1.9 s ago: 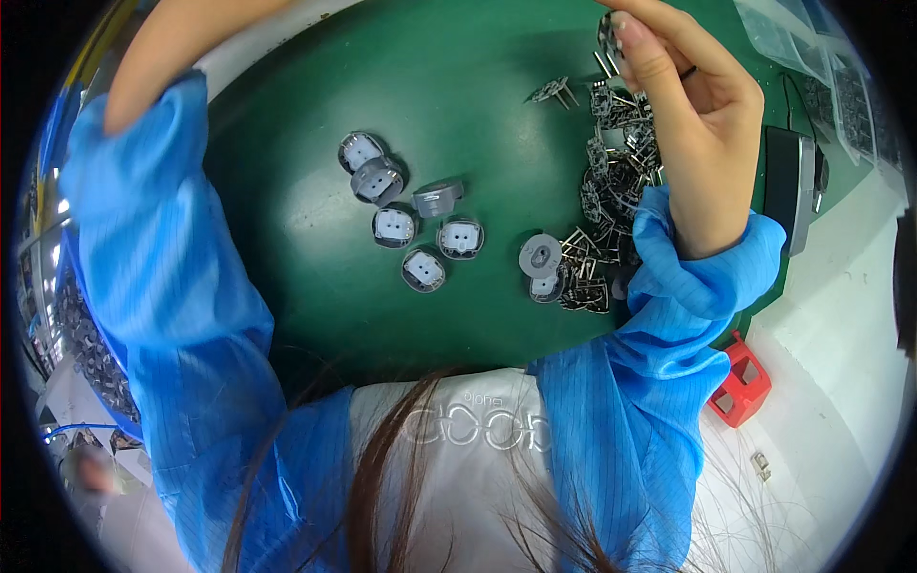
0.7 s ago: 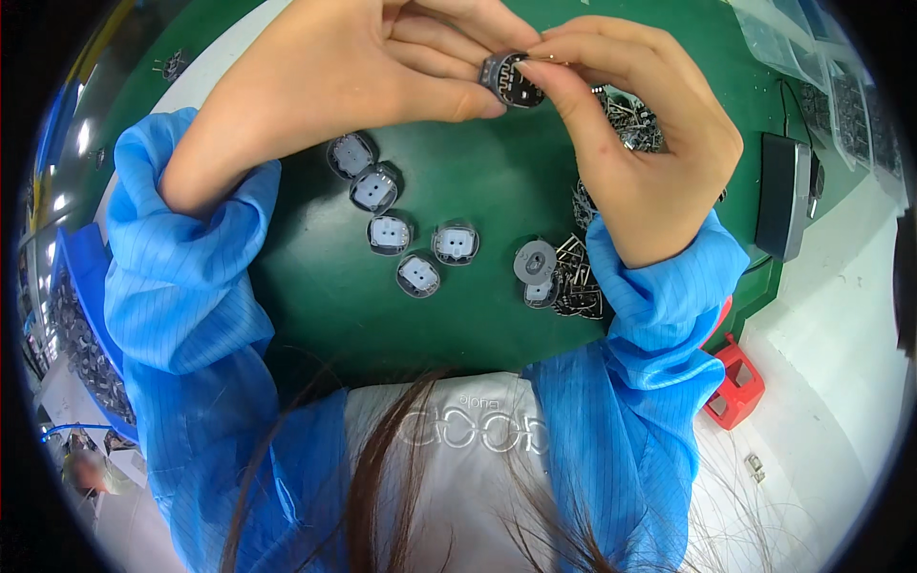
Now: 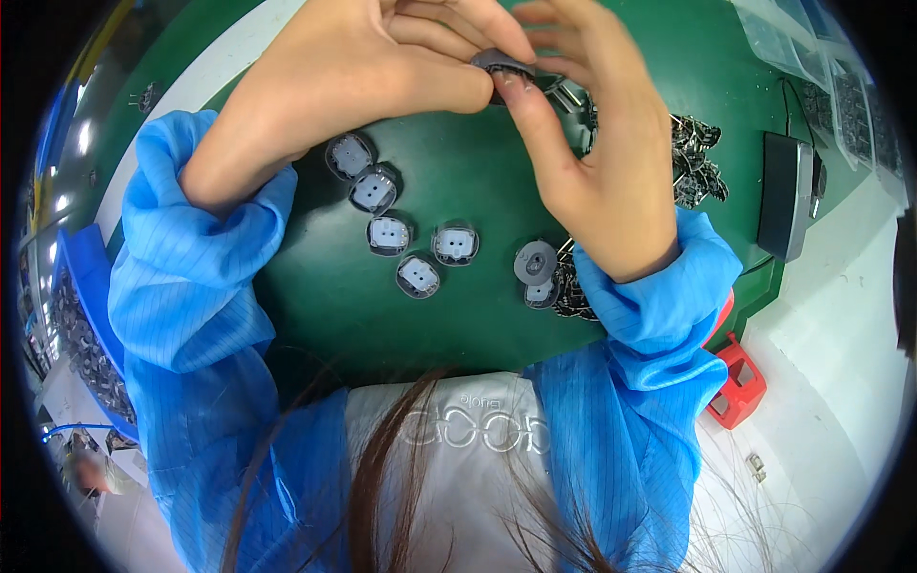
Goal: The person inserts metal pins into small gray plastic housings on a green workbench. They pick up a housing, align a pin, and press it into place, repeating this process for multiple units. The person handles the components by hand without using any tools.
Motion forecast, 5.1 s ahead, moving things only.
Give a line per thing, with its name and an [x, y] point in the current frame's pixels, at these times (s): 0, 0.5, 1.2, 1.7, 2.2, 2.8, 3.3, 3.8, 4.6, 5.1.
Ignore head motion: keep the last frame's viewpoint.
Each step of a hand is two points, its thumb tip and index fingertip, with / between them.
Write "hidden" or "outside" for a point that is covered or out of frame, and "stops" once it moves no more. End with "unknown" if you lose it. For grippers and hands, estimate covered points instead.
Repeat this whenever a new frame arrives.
gray plastic housing: [503, 66] [481, 8] hidden hidden hidden hidden hidden hidden hidden hidden
gray plastic housing: [350, 155] [350, 155] [372, 132] [503, 76] [508, 85] [524, 70] [518, 53] hidden hidden hidden
gray plastic housing: [372, 189] [372, 189] [372, 189] [372, 189] [372, 189] [372, 189] [372, 189] [372, 189] [459, 103] [499, 74]
black circuit board with metal pins: [547, 95] [547, 95] [535, 92] [526, 85] [525, 92] [526, 80] [526, 70] hidden hidden hidden
black circuit board with metal pins: hidden hidden hidden hidden hidden hidden hidden hidden [547, 68] [521, 78]
left hand: [483, 109]/[510, 74] outside [330, 164]/[388, 108] [494, 122]/[514, 61] [510, 134]/[508, 78] [485, 111]/[510, 51] [484, 87]/[516, 41] outside [432, 120]/[466, 75] [482, 129]/[489, 68]
right hand: [524, 73]/[517, 5] [539, 70]/[546, 18] [533, 82]/[535, 61] [542, 77]/[524, 50] [554, 60]/[546, 36] [562, 69]/[542, 42] [518, 77]/[493, 17] [589, 75]/[601, 33] [544, 72]/[534, 45] [515, 77]/[526, 39]

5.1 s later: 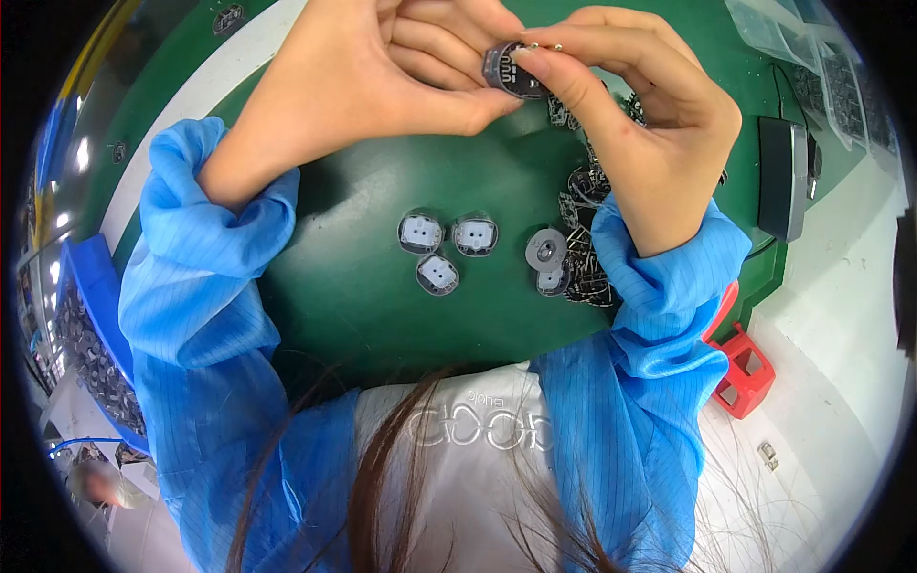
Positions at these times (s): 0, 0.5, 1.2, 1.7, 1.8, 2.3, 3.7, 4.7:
gray plastic housing: [504, 67] [520, 50] [511, 60] [495, 47] [504, 63] hidden hidden hidden
gray plastic housing: [420, 232] [420, 232] [420, 232] [420, 232] [420, 232] [420, 232] [480, 91] [487, 85]
black circuit board with metal pins: [523, 72] [545, 64] [529, 68] [498, 61] [511, 74] hidden hidden hidden
black circuit board with metal pins: hidden hidden hidden hidden hidden hidden [559, 87] [502, 91]
left hand: [488, 122]/[492, 64] [497, 105]/[494, 44] [495, 108]/[493, 52] [469, 84]/[478, 53] [478, 96]/[485, 63] outside [454, 122]/[473, 77] [471, 124]/[487, 73]
right hand: [517, 71]/[526, 34] [532, 66]/[541, 36] [536, 54]/[545, 23] [508, 62]/[493, 11] [506, 77]/[485, 29] [590, 57]/[600, 28] [555, 91]/[529, 59] [518, 74]/[526, 53]

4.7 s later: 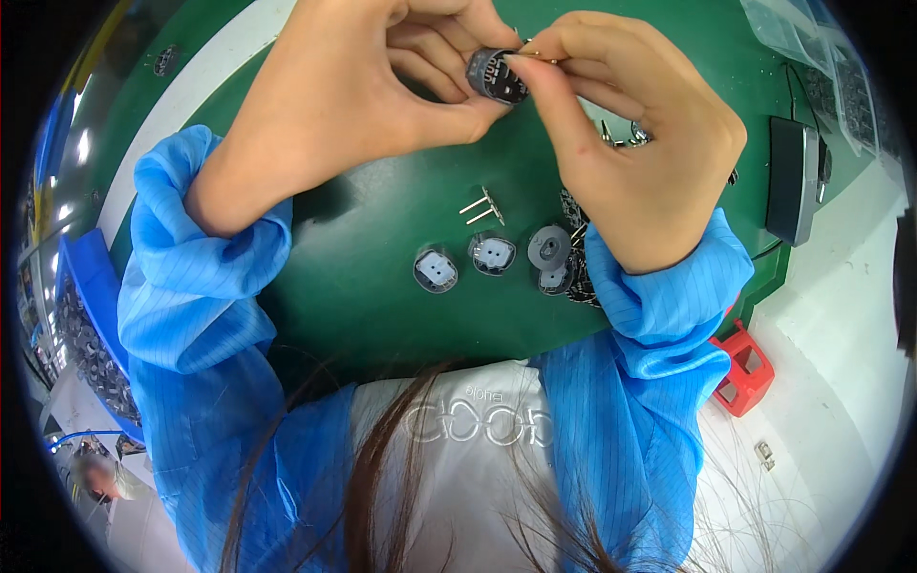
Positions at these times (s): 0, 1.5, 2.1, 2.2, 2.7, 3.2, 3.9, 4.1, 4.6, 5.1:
gray plastic housing: [436, 269] [436, 269] [458, 107] [455, 102] [476, 83] [486, 93] [488, 72] [488, 20] hidden hidden
gray plastic housing: [491, 254] [491, 254] [491, 254] [491, 254] [491, 254] [491, 254] [491, 254] [491, 254] [491, 254] [477, 167]
black circuit board with metal pins: hidden [555, 115] [533, 101] [546, 81] [508, 94] [499, 98] [499, 88] [500, 36] hidden hidden
black circuit board with metal pins: [531, 55] [531, 55] [531, 55] [531, 55] [531, 55] [531, 55] [531, 55] [531, 55] [534, 69] [580, 60]
left hand: [472, 115]/[490, 61] [378, 176]/[384, 108] [429, 129]/[432, 82] [445, 107]/[436, 46] [459, 106]/[472, 54] [459, 132]/[471, 74] [457, 120]/[466, 59] [438, 41]/outside outside [461, 190]/[485, 154]
right hand: [523, 62]/[532, 40] [535, 110]/[497, 82] [551, 94]/[542, 63] [561, 77]/[557, 42] [523, 85]/[522, 62] [525, 74]/[508, 49] [498, 89]/[484, 33] [510, 71]/[515, 1] [539, 84]/[527, 55] [554, 71]/[547, 34]

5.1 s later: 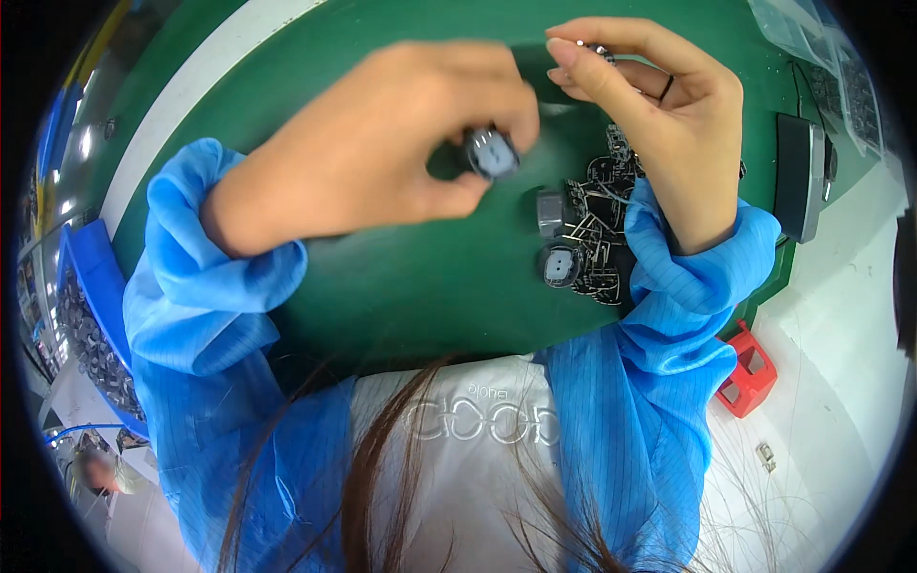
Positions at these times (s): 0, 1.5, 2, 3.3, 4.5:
gray plastic housing: [491, 153] [503, 52] hidden hidden hidden
gray plastic housing: [549, 213] [549, 213] hidden [545, 131] [541, 110]
black circuit board with metal pins: [593, 53] [512, 67] hidden hidden hidden
black circuit board with metal pins: hidden hidden hidden [584, 114] [560, 116]
left hand: [474, 177]/[499, 141] [481, 91]/[501, 32] outside [530, 166]/[553, 110] [507, 136]/[519, 82]
right hand: [568, 63]/[562, 27] [512, 77]/[487, 12] [389, 165]/[359, 128] [596, 93]/[607, 60] [576, 90]/[611, 84]

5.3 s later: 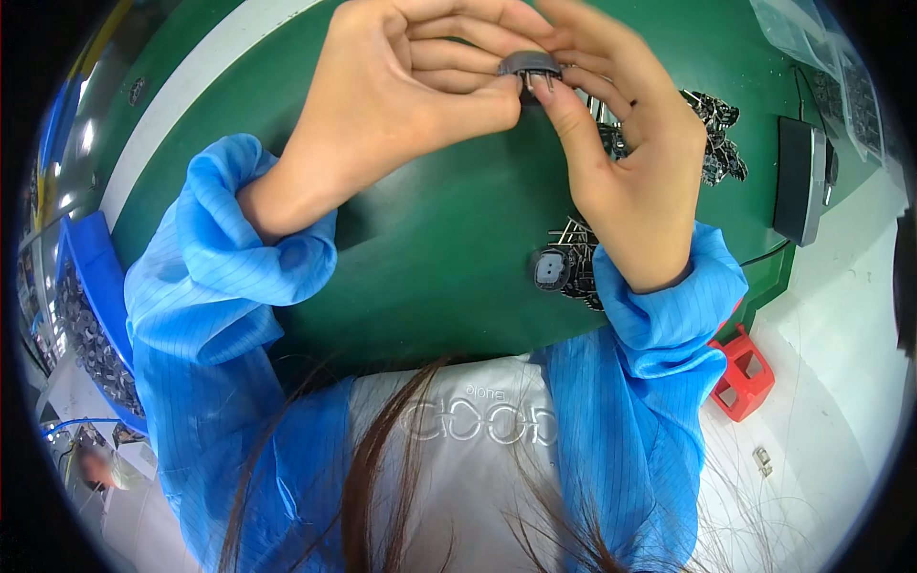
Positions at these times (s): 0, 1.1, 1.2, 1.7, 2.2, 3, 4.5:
gray plastic housing: [552, 268] [552, 268] [552, 268] [527, 181] [498, 98] [499, 100] [504, 49]
black circuit board with metal pins: hidden hidden [616, 60] [601, 49] [516, 106] [517, 104] [506, 66]
right hand: [540, 34]/outside [569, 57]/[574, 36] [584, 55]/[589, 33] [603, 45]/[605, 21] [532, 89]/[526, 61] [528, 86]/[541, 65] [532, 65]/[526, 24]

